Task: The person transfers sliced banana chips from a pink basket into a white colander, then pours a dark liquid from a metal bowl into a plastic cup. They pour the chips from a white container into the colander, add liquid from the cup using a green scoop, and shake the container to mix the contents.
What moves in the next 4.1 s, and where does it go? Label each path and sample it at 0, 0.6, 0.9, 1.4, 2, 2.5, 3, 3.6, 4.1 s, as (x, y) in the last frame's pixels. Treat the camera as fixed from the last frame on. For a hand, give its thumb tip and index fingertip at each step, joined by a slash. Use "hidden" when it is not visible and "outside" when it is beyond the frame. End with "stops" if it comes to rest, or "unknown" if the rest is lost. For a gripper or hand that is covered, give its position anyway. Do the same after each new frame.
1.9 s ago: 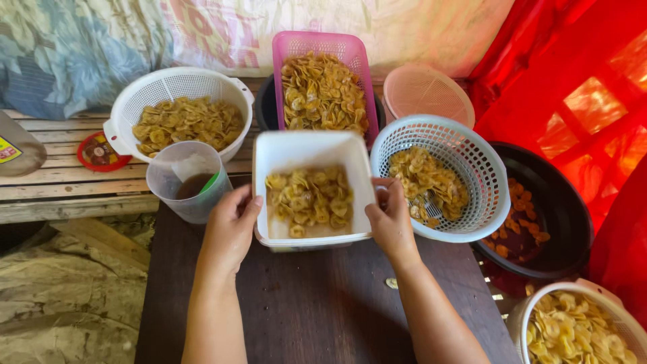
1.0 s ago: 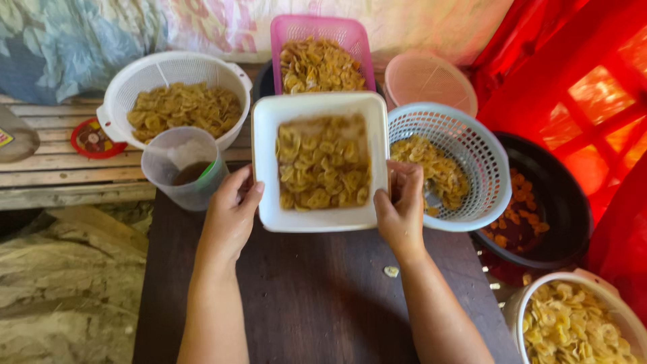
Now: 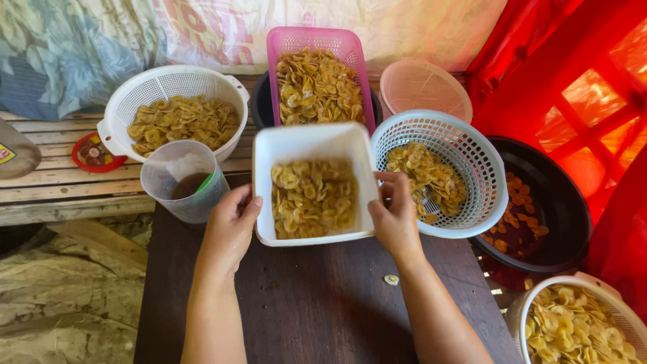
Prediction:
white square plastic cracker tub: (314, 184) (309, 176) (308, 174) (411, 104) (485, 94) (492, 133) (496, 128) (513, 131) (518, 133)
left hand: (262, 195)/(260, 186) (255, 197)/(256, 182) (255, 198)/(253, 182) (329, 165)/(311, 142) (381, 191)/(368, 168) (382, 193)/(369, 168) (383, 194)/(365, 167) (383, 198)/(368, 172) (384, 197)/(370, 171)
right hand: (374, 200)/(378, 174) (372, 199)/(377, 175) (367, 194)/(377, 163) (485, 120)/(498, 65) (488, 138)/(472, 111) (497, 173)/(477, 155) (511, 169)/(484, 150) (517, 175)/(507, 157) (535, 176)/(517, 154)

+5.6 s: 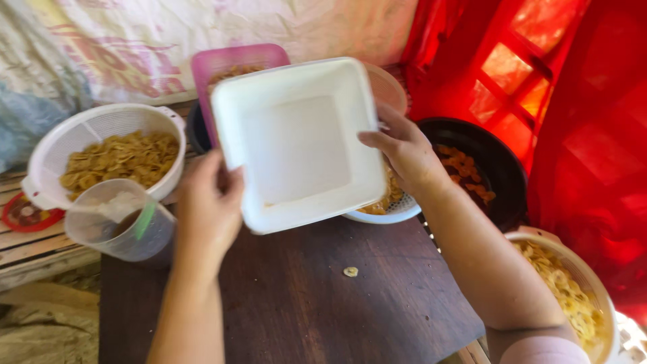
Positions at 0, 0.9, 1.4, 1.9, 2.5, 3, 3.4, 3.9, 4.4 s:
white square plastic cracker tub: (298, 145) hidden hidden (222, 248) (225, 250) (242, 244) (251, 244) (259, 234) (268, 229)
handful of banana chips: hidden hidden hidden hidden hidden hidden (446, 205) (473, 156) (276, 212)
right hand: (375, 135)/(370, 96) (412, 151)/(411, 151) (394, 183)/(395, 170) (415, 212)/(411, 198) (412, 215)/(423, 196) (414, 215)/(422, 198) (441, 192)/(439, 188) (470, 136)/(462, 135) (256, 218)/(254, 193)

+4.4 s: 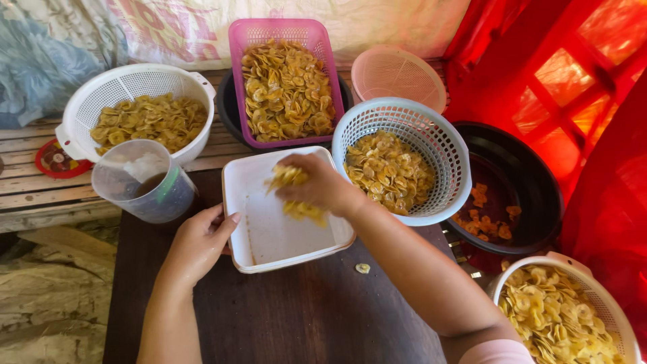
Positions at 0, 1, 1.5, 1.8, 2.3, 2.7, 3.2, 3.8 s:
white square plastic cracker tub: (287, 209) (284, 216) (276, 222) (271, 217) (272, 218) (276, 216) (279, 215) (270, 217)
handful of banana chips: (295, 192) (287, 225) stops
left hand: (237, 216)/(242, 210) (236, 224)/(235, 215) (230, 230)/(228, 218) (227, 227)/(224, 213) (229, 227)/(225, 214) (231, 224)/(227, 214) (234, 223)/(232, 214) (226, 225)/(223, 214)
right hand: (278, 197)/(277, 171) (459, 201)/(457, 213) (449, 178)/(464, 175) (435, 188)/(438, 180) (440, 187)/(439, 182) (442, 207)/(446, 202) (436, 208)/(436, 203) (453, 193)/(449, 190)

